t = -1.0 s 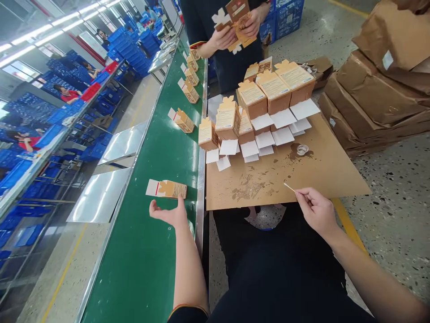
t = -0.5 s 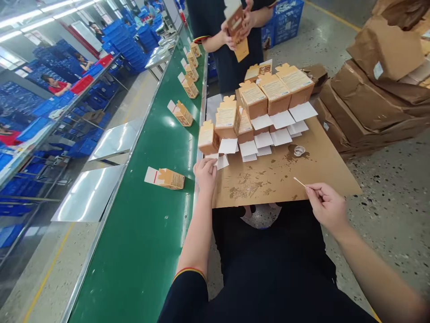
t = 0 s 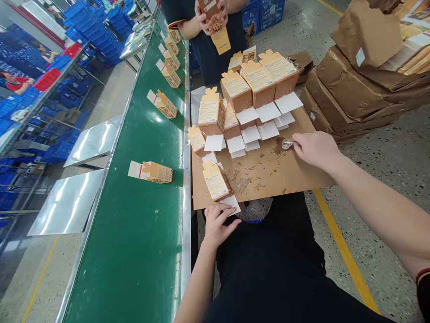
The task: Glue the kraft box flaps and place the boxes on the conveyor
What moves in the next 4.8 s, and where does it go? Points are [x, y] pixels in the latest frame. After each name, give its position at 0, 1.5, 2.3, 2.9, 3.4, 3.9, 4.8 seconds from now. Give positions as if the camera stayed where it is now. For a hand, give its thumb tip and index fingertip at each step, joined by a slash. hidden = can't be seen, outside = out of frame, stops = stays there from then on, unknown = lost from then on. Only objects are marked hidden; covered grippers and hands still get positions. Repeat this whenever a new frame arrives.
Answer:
glue swab: [289, 143] [255, 187] [276, 184] [303, 173] [310, 158] [289, 142] [241, 199]
kraft box: [216, 182] [221, 184] [161, 196] [147, 181] stops
kraft box: hidden [193, 133] [193, 133] [193, 133] [206, 172] [217, 179] [212, 183]
left hand: [236, 217]/[234, 210] [235, 193]/[213, 184] [178, 194]/[155, 196] [185, 181]/[171, 175] [217, 203]/[222, 199] [208, 182]/[208, 180] [226, 187]/[208, 180]
right hand: [290, 140]/[297, 148] [261, 191]/[258, 197] [282, 189]/[280, 192] [307, 180]/[308, 180] [313, 163]/[314, 168] [292, 143]/[293, 148] [245, 200]/[246, 208]

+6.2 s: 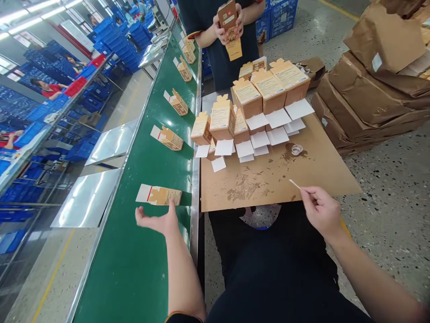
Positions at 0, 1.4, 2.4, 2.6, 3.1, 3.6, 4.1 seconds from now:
glue swab: [295, 185] [303, 149] [255, 193] [263, 192] [269, 196] [276, 187] [284, 183]
kraft box: [201, 128] [223, 178] [227, 187] [231, 186] [221, 189] [160, 198] [171, 165]
left hand: [172, 198]/[140, 208] [222, 184]/[220, 181] [239, 194]/[220, 186] [242, 195]/[222, 187] [231, 196]/[216, 187] [171, 202]/[144, 205] [202, 157]/[191, 155]
right hand: [301, 191]/[298, 193] [310, 152]/[309, 154] [262, 197]/[260, 203] [270, 197]/[266, 201] [276, 201]/[272, 206] [284, 193]/[282, 196] [289, 188]/[287, 190]

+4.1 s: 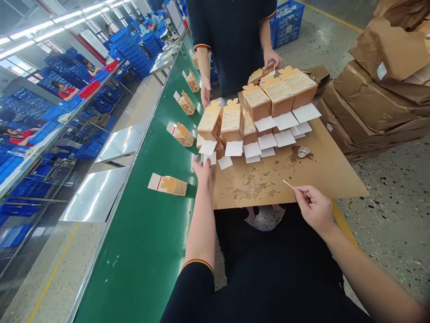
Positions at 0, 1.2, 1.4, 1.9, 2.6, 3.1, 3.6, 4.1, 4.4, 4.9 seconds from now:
glue swab: [289, 185] [308, 154] [304, 152] [259, 203] [279, 199] [284, 194] [298, 190] [307, 190] [301, 185] [320, 186]
kraft box: [210, 121] [226, 190] [234, 181] [239, 180] [252, 187] [169, 198] [196, 139] stops
kraft box: [202, 141] [202, 141] [202, 141] [202, 141] [202, 141] [202, 141] [202, 141] [206, 162] [197, 164] [197, 182]
left hand: [209, 158]/[198, 156] [227, 198]/[209, 184] [240, 189]/[228, 178] [244, 188]/[227, 177] [258, 197]/[243, 185] [180, 198]/[160, 200] [221, 166]/[211, 153] [207, 183]/[207, 178] [209, 174]/[188, 171] [184, 203]/[189, 199]
right hand: [294, 190]/[292, 192] [313, 159]/[314, 164] [306, 151]/[311, 156] [265, 206]/[264, 214] [287, 204]/[283, 208] [291, 200]/[287, 202] [304, 196]/[301, 198] [313, 197]/[310, 198] [308, 192]/[304, 193] [324, 192]/[323, 195]

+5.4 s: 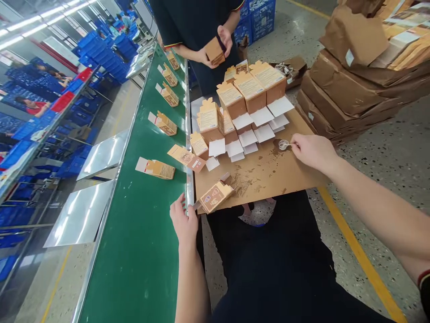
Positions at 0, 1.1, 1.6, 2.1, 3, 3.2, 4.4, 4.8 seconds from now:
glue swab: [287, 144] [245, 195] [253, 188] [263, 198] [283, 179] [289, 178] [287, 145] [292, 157]
kraft box: [215, 196] [206, 188] [218, 187] [228, 189] [161, 145] stops
kraft box: [186, 158] [186, 158] [186, 158] [186, 158] [186, 158] [185, 161] [208, 193] [204, 194]
left hand: [188, 204]/[185, 193] [212, 184]/[202, 179] [232, 186]/[208, 186] [236, 188]/[217, 186] unknown
right hand: [294, 145]/[293, 148] [250, 196]/[249, 202] [258, 191]/[257, 198] [272, 202]/[269, 208] [290, 185]/[288, 187] [295, 184]/[294, 186] [286, 141]/[293, 149] [297, 161]/[295, 166]

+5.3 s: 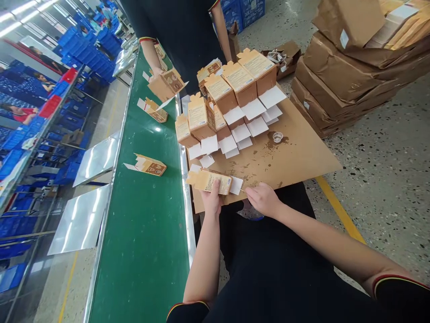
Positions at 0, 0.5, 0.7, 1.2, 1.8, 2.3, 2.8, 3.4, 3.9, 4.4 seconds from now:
glue swab: [243, 191] [253, 183] [259, 187] [268, 190] [276, 178] [281, 174] [288, 173] [301, 164] [284, 135] [280, 136]
kraft box: [210, 182] [223, 182] [223, 182] [225, 179] [146, 197] stops
kraft box: [167, 85] [167, 85] [167, 85] [167, 85] [167, 85] [167, 85] [180, 109] [184, 151] [211, 179] [214, 180]
left hand: [216, 176]/[203, 170] [238, 184]/[223, 177] [238, 183]/[223, 178] [237, 178]/[215, 175] [159, 199]/[127, 212] [181, 142]/[171, 145] [192, 137]/[190, 127] [197, 189]/[198, 184] [207, 215]/[214, 207] [212, 183]/[210, 180]
right hand: [248, 192]/[248, 199] [260, 185]/[257, 191] [267, 191]/[264, 198] [276, 195]/[272, 199] [283, 183]/[281, 185] [287, 180]/[284, 181] [293, 178]/[291, 181] [306, 169]/[305, 172] [291, 137]/[292, 140] [280, 132]/[288, 140]

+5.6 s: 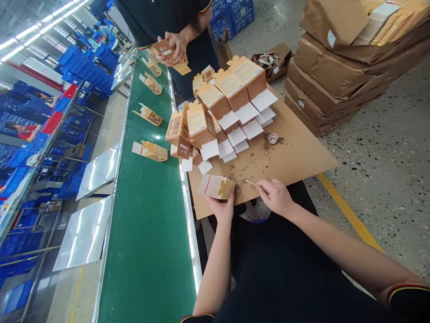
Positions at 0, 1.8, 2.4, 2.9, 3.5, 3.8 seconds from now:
glue swab: [251, 183] [320, 171] [279, 136] [284, 140] [237, 201] [242, 192]
kraft box: [218, 187] [140, 178] stops
kraft box: [178, 130] [144, 164] [204, 194] [207, 201] [200, 192] [212, 195]
left hand: [233, 189]/[210, 185] [162, 193]/[160, 195] [217, 217]/[214, 214] [206, 199]/[196, 195] [207, 191]/[187, 189] [223, 196]/[201, 191]
right hand: [258, 186]/[257, 191] [322, 176]/[323, 179] [278, 134]/[286, 139] [291, 145]/[291, 148] [242, 200]/[245, 208] [249, 193]/[248, 200]

